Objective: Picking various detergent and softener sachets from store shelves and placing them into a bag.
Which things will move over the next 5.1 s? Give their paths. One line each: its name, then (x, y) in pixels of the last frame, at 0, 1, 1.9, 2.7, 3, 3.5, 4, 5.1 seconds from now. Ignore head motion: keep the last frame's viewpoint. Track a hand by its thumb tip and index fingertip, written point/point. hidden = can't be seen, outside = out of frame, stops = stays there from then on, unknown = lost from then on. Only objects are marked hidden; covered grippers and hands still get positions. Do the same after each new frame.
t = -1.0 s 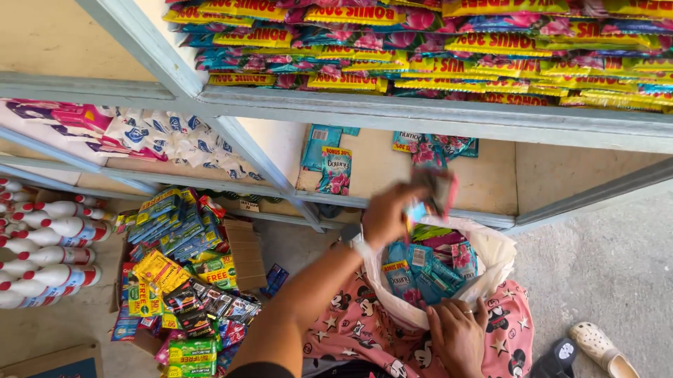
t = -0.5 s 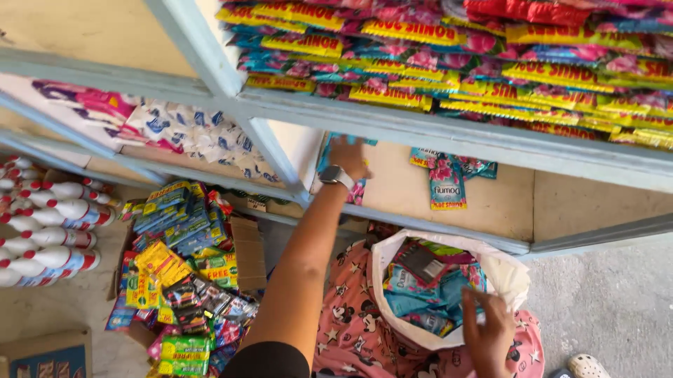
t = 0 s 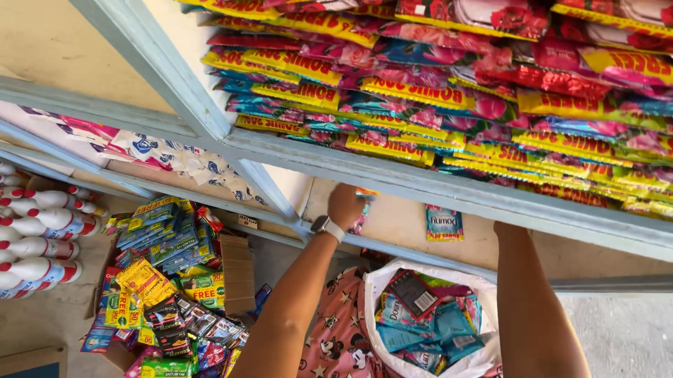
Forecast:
bunch of blue Downy sachets: (361, 210) (411, 303) hidden hidden hidden hidden hidden hidden
blue Downy sachet strip: (444, 223) (430, 215) (429, 297) (404, 340) (404, 340) (404, 340) hidden hidden
blue floral Downy sachets: (462, 240) (440, 308) outside outside outside outside outside outside
left hand: (372, 200)/(363, 190) (451, 183)/(450, 159) (408, 334)/(416, 312) (453, 314)/(462, 299) outside/(457, 314) outside/(398, 376) (335, 256)/(349, 205) outside
right hand: (523, 192)/(526, 182) (482, 332)/(480, 316) outside (483, 360)/(495, 330) (501, 359)/(517, 331) outside (445, 168)/(500, 75) (287, 2)/outside

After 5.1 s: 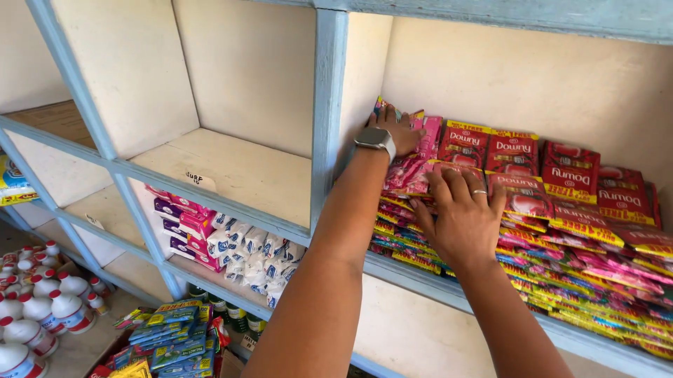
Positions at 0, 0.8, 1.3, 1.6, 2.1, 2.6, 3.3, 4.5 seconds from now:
blue floral Downy sachets: (383, 113) (380, 153) (380, 153) (380, 153) (380, 153) (380, 153) (380, 153) hidden
blue floral Downy sachets: hidden hidden outside outside outside outside (471, 319) (391, 156)
left hand: (420, 129)/(403, 107) (447, 236)/(450, 207) outside outside outside outside (411, 317)/(411, 286) (370, 198)/(368, 192)
right hand: (417, 200)/(435, 172) outside outside outside outside outside (492, 306)/(508, 281) (399, 123)/(407, 129)

